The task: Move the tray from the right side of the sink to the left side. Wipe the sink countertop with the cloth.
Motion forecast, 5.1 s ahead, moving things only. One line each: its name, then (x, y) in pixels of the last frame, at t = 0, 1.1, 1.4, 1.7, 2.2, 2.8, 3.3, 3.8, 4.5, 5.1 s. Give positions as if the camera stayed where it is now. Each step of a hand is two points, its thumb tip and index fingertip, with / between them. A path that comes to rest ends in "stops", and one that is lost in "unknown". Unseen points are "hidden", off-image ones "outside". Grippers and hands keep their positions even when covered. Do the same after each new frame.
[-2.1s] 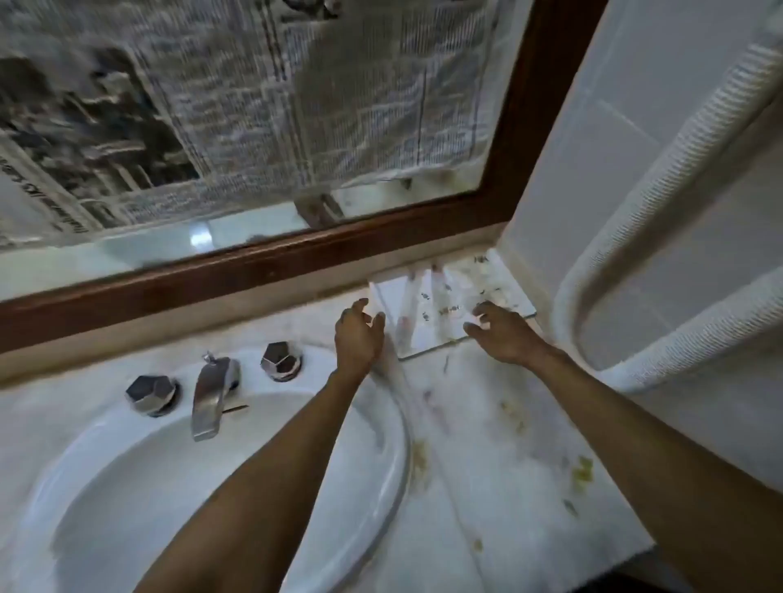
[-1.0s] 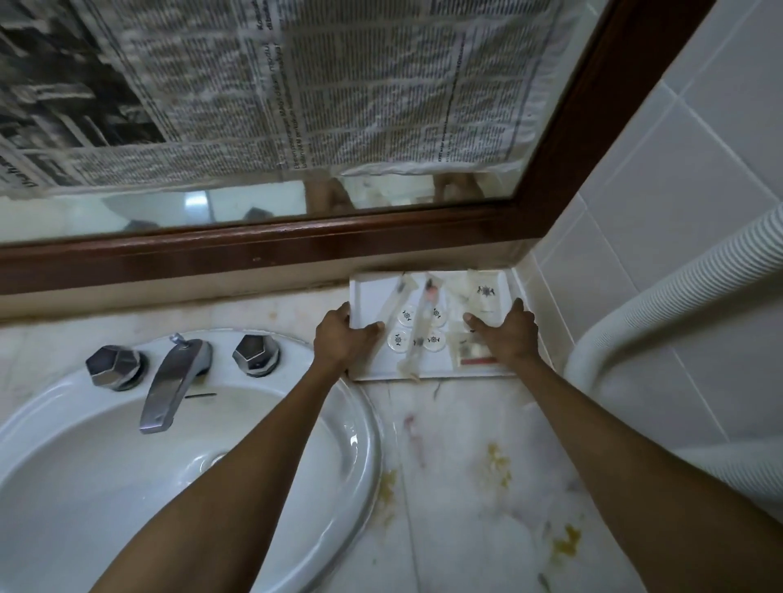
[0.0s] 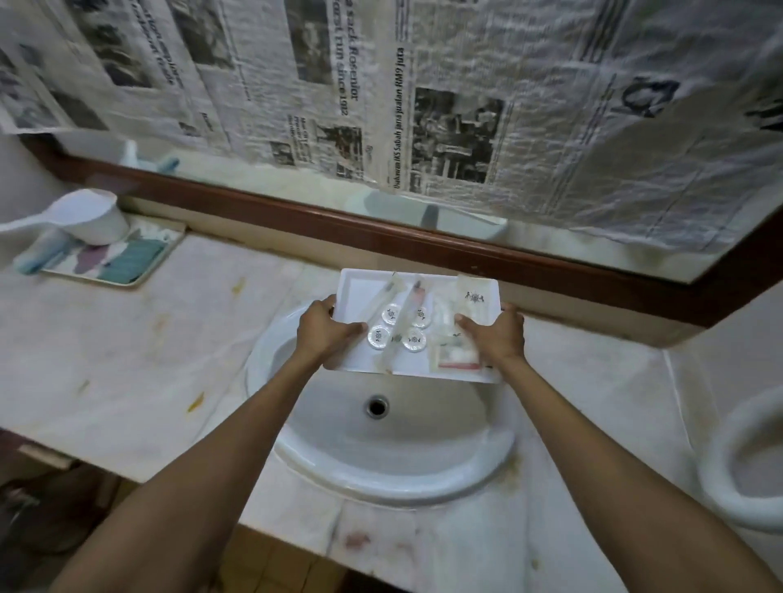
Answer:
white tray with toiletries: (416, 324) (12, 360) outside outside outside outside outside outside stops
teal cleaning cloth: (132, 260) (132, 260) (132, 260) (132, 260) (132, 260) (132, 260) (132, 260) (132, 260) (135, 259) (187, 251)
left hand: (366, 325)/(351, 313) outside outside outside outside outside outside (74, 261)/(76, 260) (109, 258)/(122, 246) (167, 241)/(174, 228)
right hand: (456, 317)/(494, 309) (33, 313)/(82, 297) (3, 303)/(51, 290) outside/(37, 299) outside/(31, 308) (13, 321)/(36, 295) (13, 305)/(32, 278) (139, 256)/(157, 253) (140, 260)/(152, 259) (243, 273)/(258, 269)

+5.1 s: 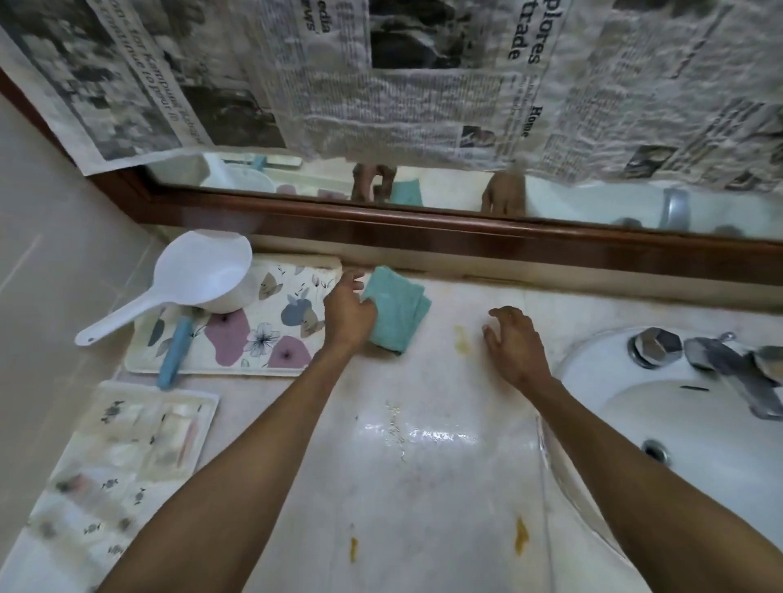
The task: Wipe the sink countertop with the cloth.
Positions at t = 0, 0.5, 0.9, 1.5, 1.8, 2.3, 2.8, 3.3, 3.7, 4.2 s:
teal cleaning cloth: (393, 308) (404, 323) (458, 332) (471, 385) (460, 311) (468, 310) (434, 302) (528, 311) (454, 303) (447, 316)
left hand: (368, 301)/(366, 278) (417, 345)/(415, 314) (473, 353)/(476, 327) (473, 415)/(490, 388) (485, 320)/(473, 293) (482, 326)/(484, 301) (445, 308)/(440, 285) (553, 317)/(546, 292) (467, 307)/(461, 285) (447, 334)/(456, 308)
right hand: (489, 330)/(493, 317) (526, 350)/(530, 332) (527, 348)/(532, 330) (543, 345)/(542, 329) (553, 344)/(554, 331) (561, 345)/(565, 338) (574, 344)/(571, 336) (601, 349)/(595, 336) (588, 354)/(585, 341) (526, 334)/(531, 320)

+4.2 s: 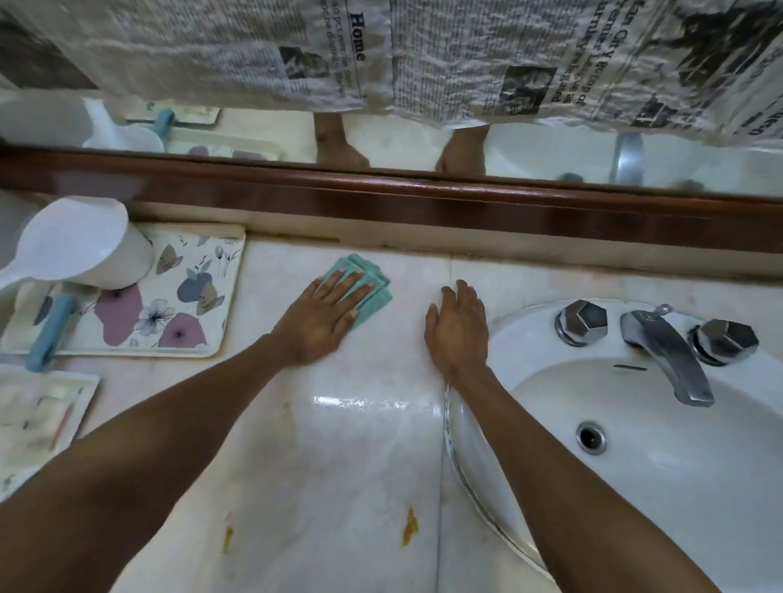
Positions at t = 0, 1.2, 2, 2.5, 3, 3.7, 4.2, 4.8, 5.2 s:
teal cleaning cloth: (355, 289) (304, 272) (406, 379) (315, 347) (265, 386) (175, 555) (180, 563) outside (195, 473)
left hand: (351, 309)/(364, 280) (329, 285)/(313, 257) (419, 411)/(429, 374) (318, 378)/(329, 342) (275, 417)/(278, 374) outside/(199, 546) outside/(211, 548) outside/(214, 585) (232, 485)/(207, 446)
right hand: (438, 308)/(449, 292) (453, 325)/(463, 308) (479, 344)/(488, 328) (417, 370)/(435, 348) (359, 412)/(383, 380) (289, 454)/(312, 417) (284, 468)/(306, 427) (282, 472)/(305, 429) (341, 462)/(357, 426)

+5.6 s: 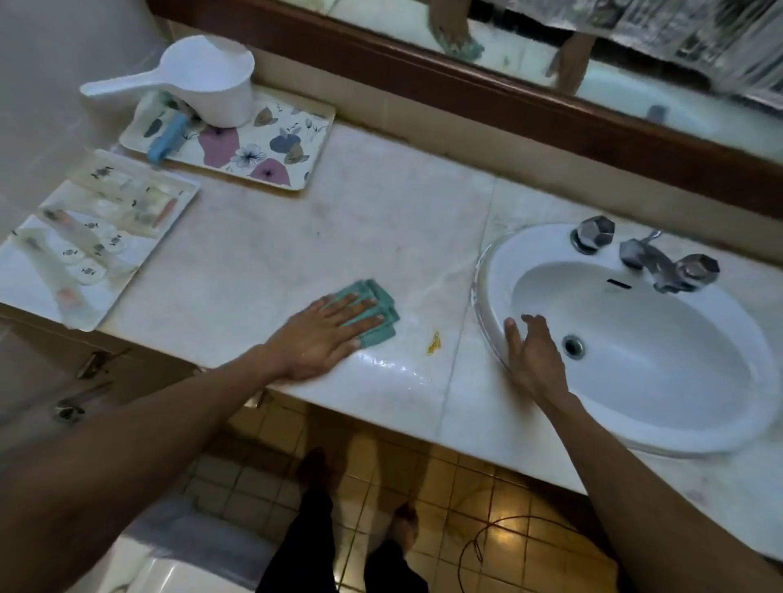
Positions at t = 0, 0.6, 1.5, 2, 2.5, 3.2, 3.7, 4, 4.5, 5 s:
teal cleaning cloth: (361, 313) (407, 345) (408, 351) (479, 393) (617, 476) (642, 484) (681, 499) outside outside outside
left hand: (356, 342)/(375, 315) (404, 371)/(420, 341) (432, 370)/(416, 338) (506, 402)/(483, 370) (654, 482)/(615, 452) (651, 514)/(636, 466) (726, 505)/(681, 472) outside outside outside
right hand: (510, 322)/(521, 323) (532, 352)/(537, 367) (582, 403)/(582, 399) (680, 439)/(659, 435) (767, 457)/(744, 437) outside outside outside outside outside

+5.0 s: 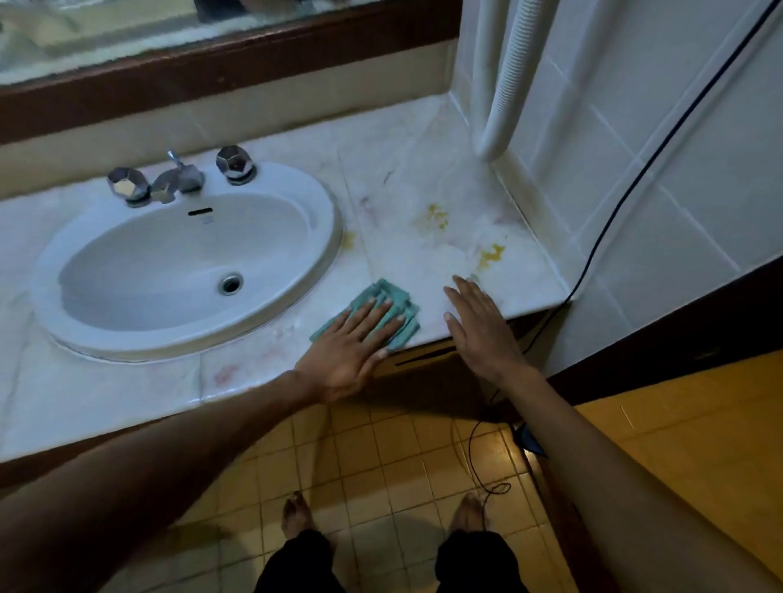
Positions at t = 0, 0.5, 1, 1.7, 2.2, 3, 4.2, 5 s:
teal cleaning cloth: (374, 317) (441, 300) (480, 249) (492, 271) (527, 278) (428, 194) (367, 216) (442, 212)
left hand: (385, 347)/(398, 312) (449, 330)/(462, 299) (495, 272)/(503, 244) (482, 293)/(507, 278) (519, 303)/(542, 288) (437, 214)/(439, 191) (390, 233)/(370, 215) (449, 237)/(455, 212)
right hand: (450, 313)/(449, 287) (524, 290)/(544, 271) (524, 305)/(555, 288) (541, 319)/(561, 299) (562, 335)/(578, 310) (511, 257)/(520, 238) (480, 242)/(499, 225) (492, 232)/(497, 224)

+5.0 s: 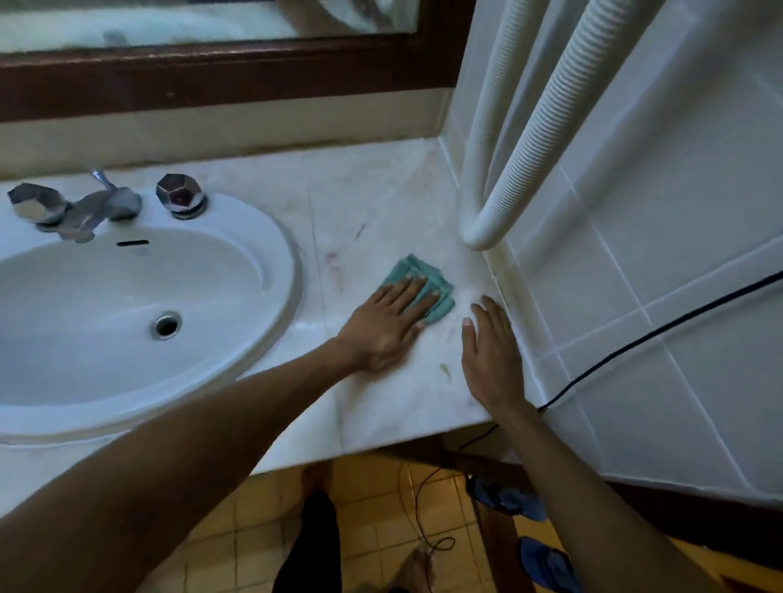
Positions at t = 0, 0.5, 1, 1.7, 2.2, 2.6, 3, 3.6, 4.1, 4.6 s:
teal cleaning cloth: (417, 289) (350, 213) (271, 158) (391, 145) (414, 141) (428, 183) (441, 196) (418, 159) (391, 178) (328, 313)
left hand: (421, 320)/(432, 289) (363, 238)/(362, 212) (282, 173)/(279, 150) (390, 159)/(401, 143) (411, 157)/(424, 140) (418, 201)/(441, 193) (438, 218)/(458, 203) (421, 181)/(431, 161) (394, 206)/(403, 182) (336, 347)/(345, 309)
right hand: (469, 322)/(475, 307) (405, 230)/(417, 226) (392, 206)/(410, 197) (409, 213)/(424, 195) (407, 211)/(424, 196) (421, 243)/(437, 230) (440, 253)/(455, 248) (431, 236)/(447, 230) (419, 260)/(436, 246) (387, 342)/(407, 315)

